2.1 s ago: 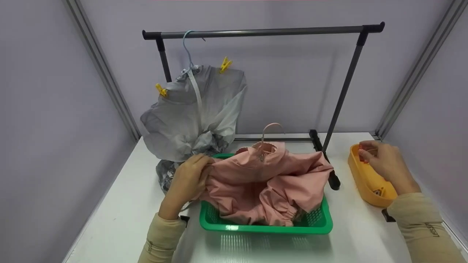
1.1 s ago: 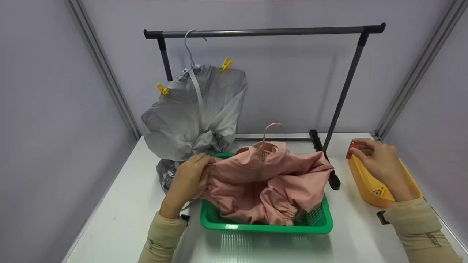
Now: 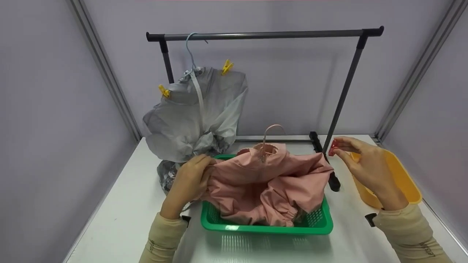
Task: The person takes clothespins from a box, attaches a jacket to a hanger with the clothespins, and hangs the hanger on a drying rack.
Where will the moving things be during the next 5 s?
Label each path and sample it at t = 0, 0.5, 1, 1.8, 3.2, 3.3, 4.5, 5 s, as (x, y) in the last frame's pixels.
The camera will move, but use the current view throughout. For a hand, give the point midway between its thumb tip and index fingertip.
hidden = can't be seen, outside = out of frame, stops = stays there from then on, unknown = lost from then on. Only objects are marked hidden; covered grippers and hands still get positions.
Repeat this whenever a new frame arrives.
red clothespin: (333, 148) (323, 149) (313, 149) (295, 150) (260, 152) (258, 153) (238, 157) (238, 159)
right hand: (333, 146) (324, 149) (314, 150) (297, 152) (260, 153) (258, 154) (236, 159) (234, 159)

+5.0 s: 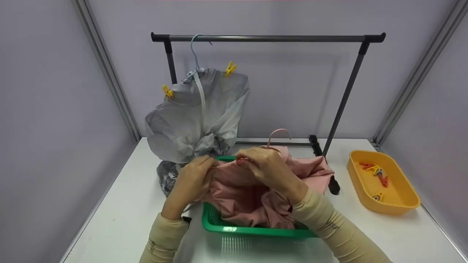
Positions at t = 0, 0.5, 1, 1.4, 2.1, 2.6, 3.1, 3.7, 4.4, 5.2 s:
right hand: (237, 160) (236, 161) (235, 160) (235, 159) (235, 154) (235, 153) (237, 154) (243, 155) (257, 156) (275, 153)

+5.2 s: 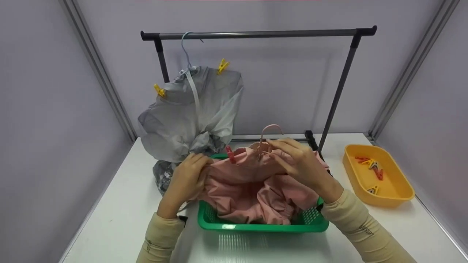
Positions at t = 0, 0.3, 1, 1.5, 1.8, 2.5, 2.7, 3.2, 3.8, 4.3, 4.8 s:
right hand: (268, 149) (276, 148) (295, 145) (314, 140) (326, 140) (353, 152) (361, 158) (369, 175) (367, 180) stops

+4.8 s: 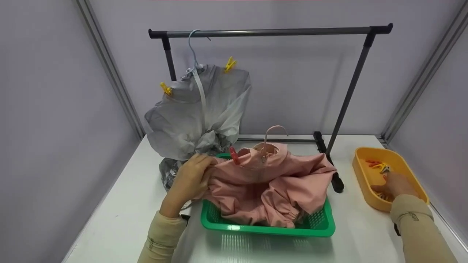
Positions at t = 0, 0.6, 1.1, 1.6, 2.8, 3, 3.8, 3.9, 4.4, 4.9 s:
red clothespin: hidden hidden hidden hidden hidden (376, 166) (370, 161) (369, 161) (364, 161) (356, 159)
right hand: (377, 187) (385, 186) (386, 186) (386, 186) (378, 173) (375, 169) (368, 157) (367, 156) (363, 154) (357, 153)

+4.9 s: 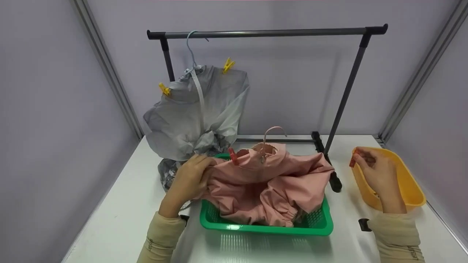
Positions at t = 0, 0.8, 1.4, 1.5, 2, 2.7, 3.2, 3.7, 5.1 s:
red clothespin: (354, 159) (339, 156) (330, 156) (328, 156) (323, 156) (317, 156) (305, 155) (297, 156) (290, 156)
right hand: (355, 152) (340, 151) (332, 153) (330, 153) (326, 153) (321, 156) (309, 155) (301, 155) (292, 155)

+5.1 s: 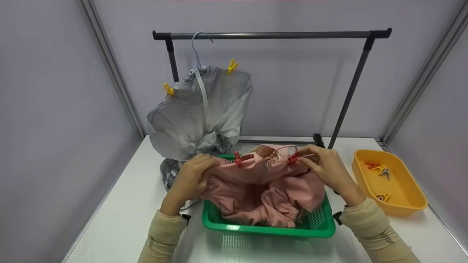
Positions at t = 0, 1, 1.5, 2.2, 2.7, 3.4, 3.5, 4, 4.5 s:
pink jacket: (265, 188) (265, 187) (265, 187) (265, 187) (265, 186) (266, 183) (266, 183) (262, 178) (258, 172)
pink hanger: (271, 156) (271, 156) (268, 153) (265, 151) (265, 150) (266, 144) (265, 141) (259, 132) (255, 123)
red clothespin: (238, 159) (238, 159) (238, 159) (235, 157) (234, 154) (236, 146) (234, 143) (230, 134) (225, 125)
red clothespin: (294, 158) (293, 158) (293, 158) (291, 156) (289, 155) (292, 149) (292, 146) (289, 136) (286, 126)
left hand: (217, 167) (217, 167) (216, 166) (215, 167) (214, 164) (215, 155) (215, 154) (210, 147) (206, 139)
right hand: (296, 157) (295, 158) (295, 160) (297, 163) (298, 164) (317, 177) (318, 179) (320, 185) (319, 186)

